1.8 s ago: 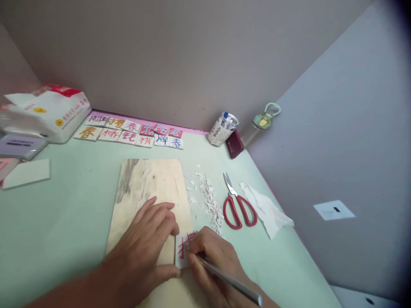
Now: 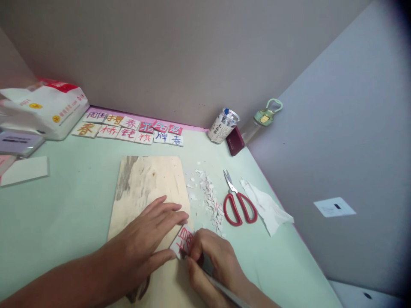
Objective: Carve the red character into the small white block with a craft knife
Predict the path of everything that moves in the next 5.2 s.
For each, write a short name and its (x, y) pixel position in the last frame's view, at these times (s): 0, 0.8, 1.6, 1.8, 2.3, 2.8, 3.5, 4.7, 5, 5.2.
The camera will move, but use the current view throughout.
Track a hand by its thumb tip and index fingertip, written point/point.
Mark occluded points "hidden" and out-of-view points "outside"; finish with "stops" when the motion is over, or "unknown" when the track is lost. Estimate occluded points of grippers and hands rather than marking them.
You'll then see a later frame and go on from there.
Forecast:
small white block with red character: (184, 242) (183, 242) (183, 244) (183, 244) (174, 234) stops
silver craft knife: (217, 285) (218, 287) (217, 293) (220, 292) (229, 274) (229, 278) (223, 279) (217, 284) (219, 281) (219, 281)
left hand: (168, 243)/(188, 220) (168, 244)/(187, 222) (165, 242)/(187, 223) (166, 242)/(186, 222) (163, 237)/(183, 217) (169, 239)/(181, 223) (170, 238)/(181, 224) (171, 239)/(179, 223) stops
right hand: (195, 258)/(197, 269) (195, 260)/(199, 270) (196, 264)/(200, 277) (197, 264)/(199, 277) (200, 249)/(205, 261) (195, 249)/(205, 260) (194, 249)/(203, 261) (198, 261)/(205, 275) (195, 259)/(199, 267) (193, 254)/(201, 265)

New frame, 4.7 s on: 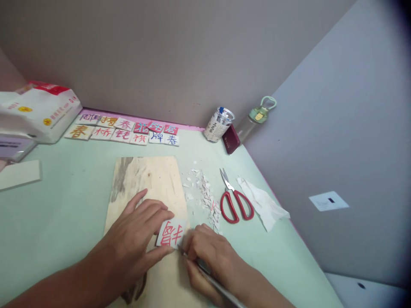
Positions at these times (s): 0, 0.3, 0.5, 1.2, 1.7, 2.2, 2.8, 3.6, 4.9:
silver craft knife: (212, 281) (214, 278) (214, 278) (214, 276) (216, 273) (214, 274) (222, 270) (191, 242) (227, 251)
right hand: (194, 259)/(200, 273) (191, 257)/(194, 265) (189, 253)/(197, 263) (192, 255)/(194, 269) (194, 252)/(197, 262) (195, 255)/(196, 265) (194, 246)/(197, 259) (198, 252)/(191, 273) (197, 240)/(199, 246)

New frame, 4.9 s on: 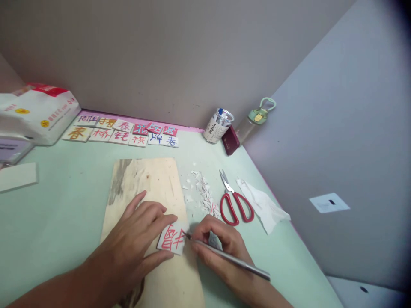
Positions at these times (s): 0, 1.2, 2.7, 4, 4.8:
small white block with red character: (172, 239) (171, 249) stops
left hand: (166, 244)/(178, 224) (160, 263)/(178, 231) (168, 261)/(173, 237) (168, 265)/(172, 238) (170, 265)/(173, 238)
right hand: (196, 244)/(198, 250) (198, 238)/(200, 248) (191, 242)/(195, 254) (191, 245)/(191, 257) (190, 246)/(195, 257)

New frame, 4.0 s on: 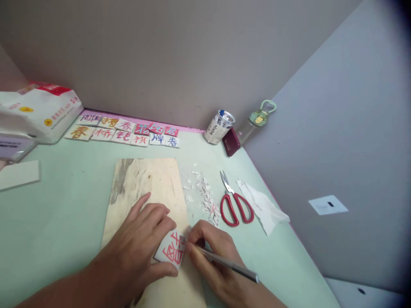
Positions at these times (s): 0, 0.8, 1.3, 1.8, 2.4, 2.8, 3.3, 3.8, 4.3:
silver craft knife: (222, 260) (221, 258) (221, 263) (225, 273) (198, 259) stops
maroon smartphone: (231, 142) (231, 142) (231, 142) (231, 142) (233, 142) (234, 143) (235, 151) (236, 160) (235, 158)
right hand: (192, 245)/(193, 257) (191, 245)/(196, 257) (191, 247)/(195, 259) (208, 241)/(197, 243) (239, 146)/(243, 146) (236, 149)/(241, 146) (237, 163)/(241, 159) (235, 179)/(237, 175) (232, 180)/(234, 177)

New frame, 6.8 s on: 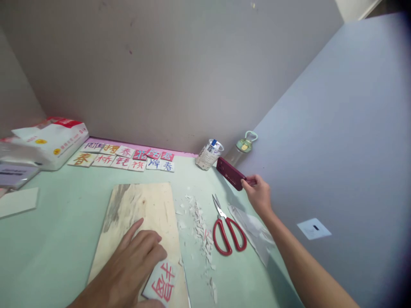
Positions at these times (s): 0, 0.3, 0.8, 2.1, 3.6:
silver craft knife: (187, 291) (187, 291) (187, 291) (187, 291) (203, 273)
maroon smartphone: (231, 174) (224, 169) stops
left hand: (161, 293)/(162, 266) (160, 299)/(161, 265) (157, 304)/(163, 267) (157, 304)/(163, 267) (158, 300)/(164, 265)
right hand: (242, 177)/(245, 178) (233, 170)/(234, 168) (231, 172)/(233, 170) (257, 216)/(256, 223) (207, 267)/(203, 266)

